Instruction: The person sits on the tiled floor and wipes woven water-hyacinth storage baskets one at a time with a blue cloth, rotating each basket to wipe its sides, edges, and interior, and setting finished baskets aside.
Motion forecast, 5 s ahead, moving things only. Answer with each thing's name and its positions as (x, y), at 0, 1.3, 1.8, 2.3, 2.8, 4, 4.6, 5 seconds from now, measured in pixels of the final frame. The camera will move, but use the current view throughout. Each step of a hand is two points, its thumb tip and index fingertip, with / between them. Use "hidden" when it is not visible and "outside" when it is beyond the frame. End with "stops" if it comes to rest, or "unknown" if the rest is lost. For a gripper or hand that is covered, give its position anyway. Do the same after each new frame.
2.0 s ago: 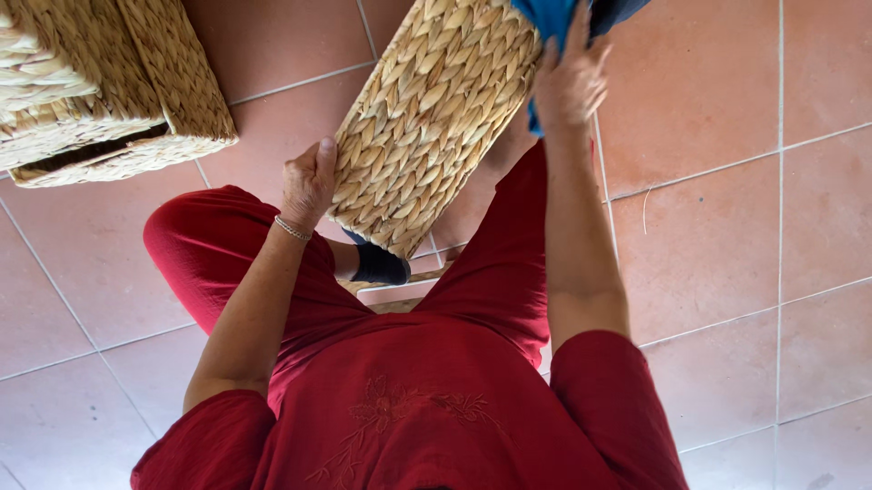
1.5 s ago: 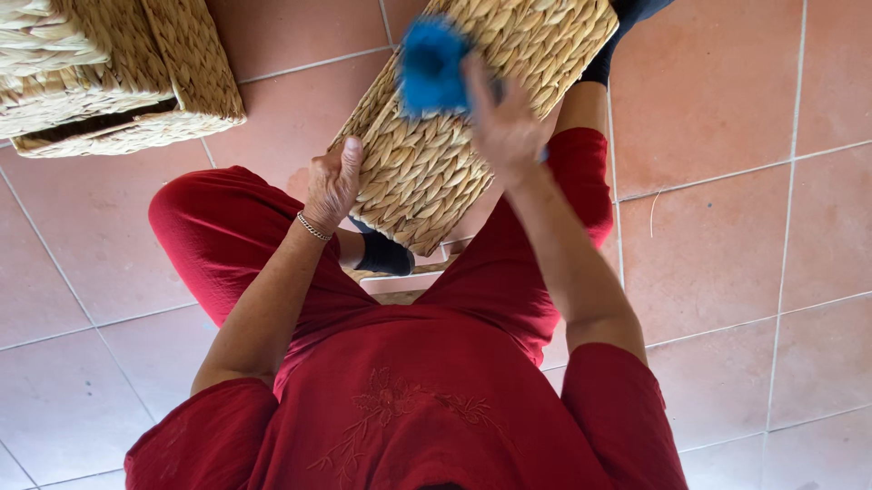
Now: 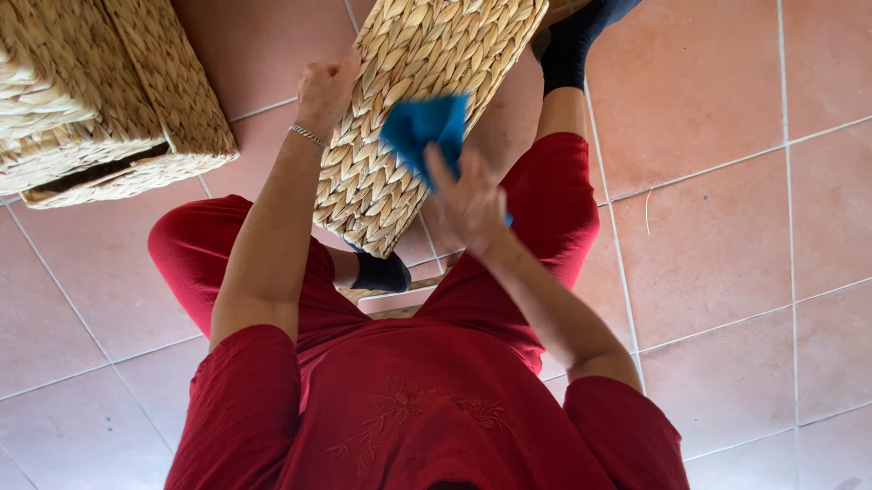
blue cloth: (425, 132) (409, 201) (622, 25) (459, 104) (429, 188) (617, 28) (615, 208) (457, 217)
woven water-hyacinth basket: (416, 102) (464, 111) (467, 119) (489, 113) (500, 84) (487, 98) (441, 174) (372, 148)
left hand: (357, 46)/(352, 90) (360, 105)/(371, 118) (367, 116)/(377, 149) (393, 139)/(406, 156) (392, 104)/(400, 133) (394, 95)/(395, 119) (354, 115)/(317, 150) (284, 162)/(253, 193)
right hand: (446, 189)/(432, 145) (442, 257)/(433, 219) (617, 53)/(650, 14) (505, 131)/(500, 101) (471, 229)/(459, 192) (623, 61)/(653, 23) (611, 236)/(598, 230) (474, 248)/(475, 218)

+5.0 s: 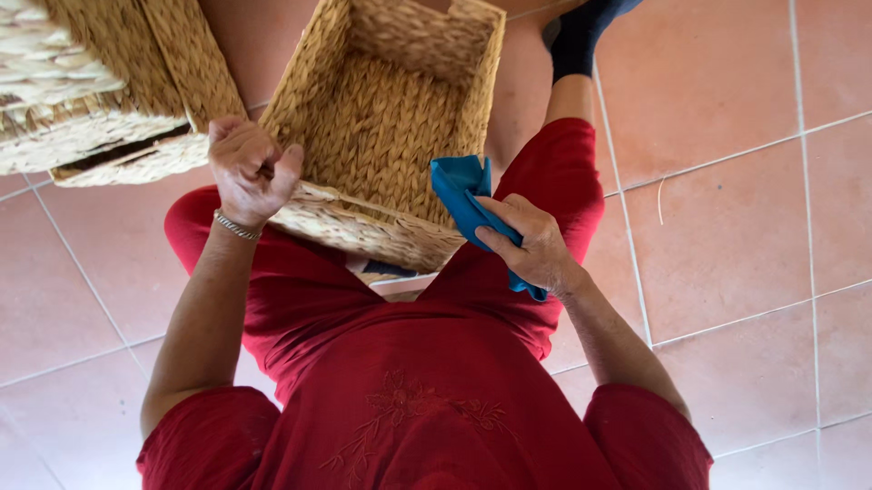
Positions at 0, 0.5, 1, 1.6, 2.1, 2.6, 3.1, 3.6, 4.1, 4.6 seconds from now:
blue cloth: (467, 197) (485, 158) (534, 73) (509, 65) (460, 199) (466, 201) (381, 192) (350, 176) (392, 78) outside
woven water-hyacinth basket: (384, 129) (429, 122) (425, 144) (430, 132) (454, 118) (456, 123) (461, 117) (476, 88) (465, 109) (463, 109)
left hand: (299, 141)/(269, 172) (339, 157)/(323, 130) (340, 152)/(331, 150) (356, 153)/(354, 154) (335, 163)/(372, 156) (355, 152)/(373, 155) (315, 168)/(358, 157) (354, 179)/(375, 168) (366, 193)/(386, 188) (361, 196)/(381, 191)
right hand: (484, 228)/(485, 199) (497, 182)/(500, 153) (509, 112)/(522, 70) (519, 89)/(509, 56) (462, 217)/(461, 197) (487, 231)/(472, 202) (405, 222)/(382, 198) (387, 202)/(359, 178) unknown

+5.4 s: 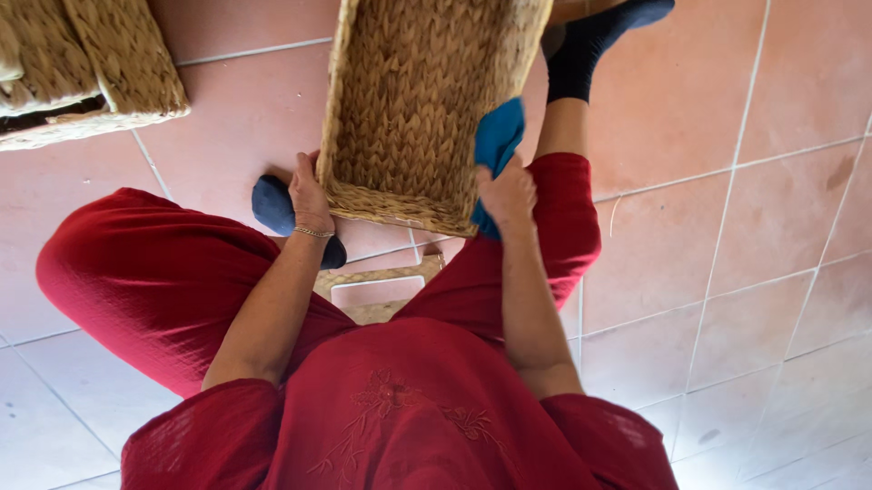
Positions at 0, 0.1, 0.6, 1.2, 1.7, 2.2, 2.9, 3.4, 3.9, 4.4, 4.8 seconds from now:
blue cloth: (497, 144) (485, 173) (503, 106) (494, 177) (579, 202) (544, 178) (528, 58) (397, 82) (343, 172) (544, 80) (304, 197)
woven water-hyacinth basket: (425, 102) (422, 97) (409, 107) (409, 96) (395, 64) (393, 156) (381, 147) (396, 155) (397, 134) (397, 149) (430, 151)
left hand: (299, 153)/(323, 148) (294, 147)/(320, 143) (321, 149)/(310, 138) (390, 171)/(373, 127) (441, 207)/(445, 174) (405, 190)/(389, 190) (238, 101)/(234, 147) (240, 107)/(238, 166) (210, 83)/(210, 143) (230, 88)/(219, 150) (263, 120)/(249, 175)
right hand: (483, 167)/(511, 156) (470, 189)/(496, 183) (491, 117)/(511, 117) (507, 185)/(501, 181) (599, 217)/(579, 203) (522, 212)/(564, 175) (508, 90)/(521, 65) (430, 145)/(426, 117) (391, 228)/(382, 201) (530, 104)/(554, 77) (330, 251)/(325, 243)

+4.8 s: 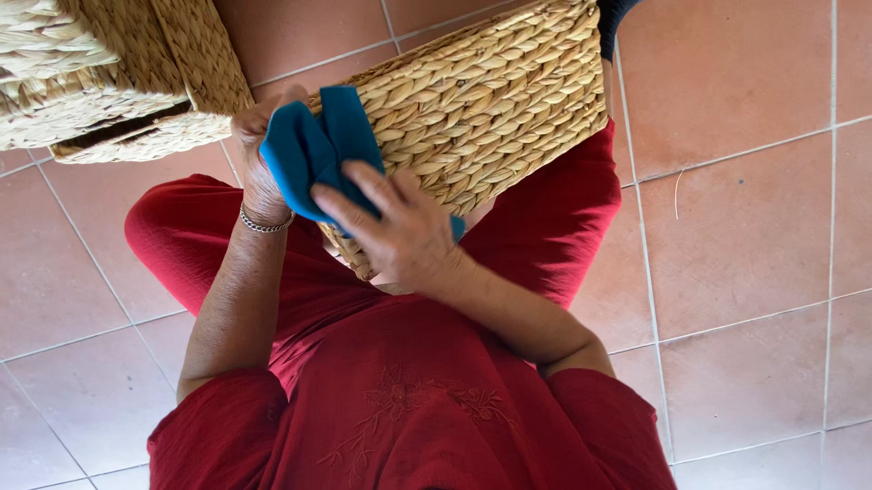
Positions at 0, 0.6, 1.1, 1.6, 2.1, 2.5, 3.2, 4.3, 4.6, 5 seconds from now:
blue cloth: (322, 150) (407, 105) (566, 82) (361, 172) (560, 86) (586, 116) (591, 168) outside (541, 35) (533, 67)
woven water-hyacinth basket: (450, 122) (436, 124) (410, 133) (402, 128) (402, 122) (420, 115) outside (181, 361) (194, 354) (96, 360)
left hand: (300, 103)/(290, 153) (279, 98)/(279, 135) (265, 112)/(268, 136) (244, 111)/(249, 140) (320, 97)/(294, 122) (387, 65)/(350, 93) (481, 194)/(439, 193) (154, 399)/(177, 414) (160, 385)/(165, 394) outside/(3, 130)
right hand: (351, 208)/(338, 188) (429, 163)/(433, 124) (558, 115)/(577, 77) (398, 201)/(379, 179) (561, 116)/(581, 86) (592, 94)/(591, 96) (620, 106)/(588, 93) outside (569, 5)/outside (561, 38)/(542, 15)

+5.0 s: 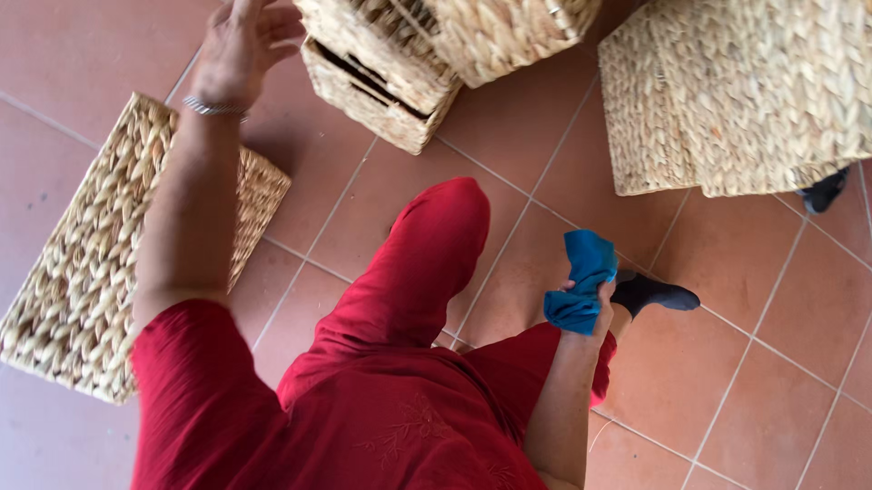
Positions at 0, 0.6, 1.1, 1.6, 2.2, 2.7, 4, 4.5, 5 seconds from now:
blue cloth: (582, 282) (556, 317) (566, 346) (550, 250) (594, 256) (598, 269) (424, 261) (577, 253) (564, 261)
woven water-hyacinth basket: (507, 34) outside (602, 210) (598, 296) (559, 269) (544, 277) (539, 276) (534, 275) (527, 269)
left hand: outside outside (537, 137)/(525, 150) (515, 215)/(513, 215) (455, 200)/(448, 211) (454, 216)/(441, 223) (434, 197)/(428, 210) (442, 208)/(437, 221) (435, 196)/(422, 212)
right hand: (612, 283)/(608, 262) (584, 317)/(565, 305) (595, 350)/(582, 338) (536, 291)/(564, 279) (562, 276)/(579, 267) (583, 294)/(605, 282) (428, 301)/(428, 277) (557, 271)/(570, 259) (557, 286)/(577, 279)

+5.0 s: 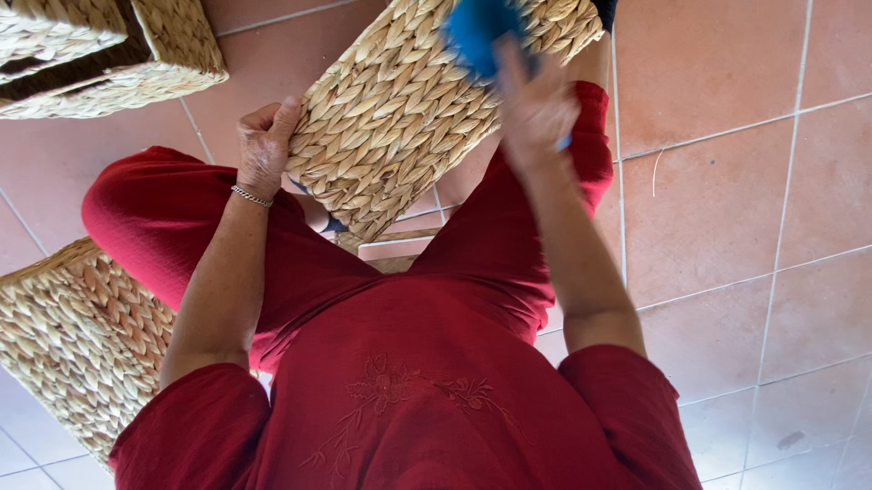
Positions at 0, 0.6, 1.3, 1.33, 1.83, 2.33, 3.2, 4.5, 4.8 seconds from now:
blue cloth: (484, 34) (344, 165) (329, 177) (333, 183) (560, 9) (448, 71) (454, 25) (381, 152) (404, 126)
woven water-hyacinth basket: (422, 102) (474, 95) (447, 90) (446, 90) (415, 92) (430, 97) stops
left hand: (292, 102)/(304, 127) (301, 92)/(320, 132) (297, 82)/(305, 109) (298, 83)/(307, 110) (297, 87)/(299, 114) (293, 94)/(294, 114) (309, 100)/(322, 127) (299, 98)/(307, 119) (303, 99)/(311, 116)
right hand: (498, 70)/(513, 41) (375, 196)/(354, 181) (367, 219)/(342, 195) (376, 215)/(351, 193) (540, 38)/(562, 5) (474, 120)/(470, 95) (479, 59)/(478, 28) (399, 195)/(394, 173) (440, 161)/(422, 149)

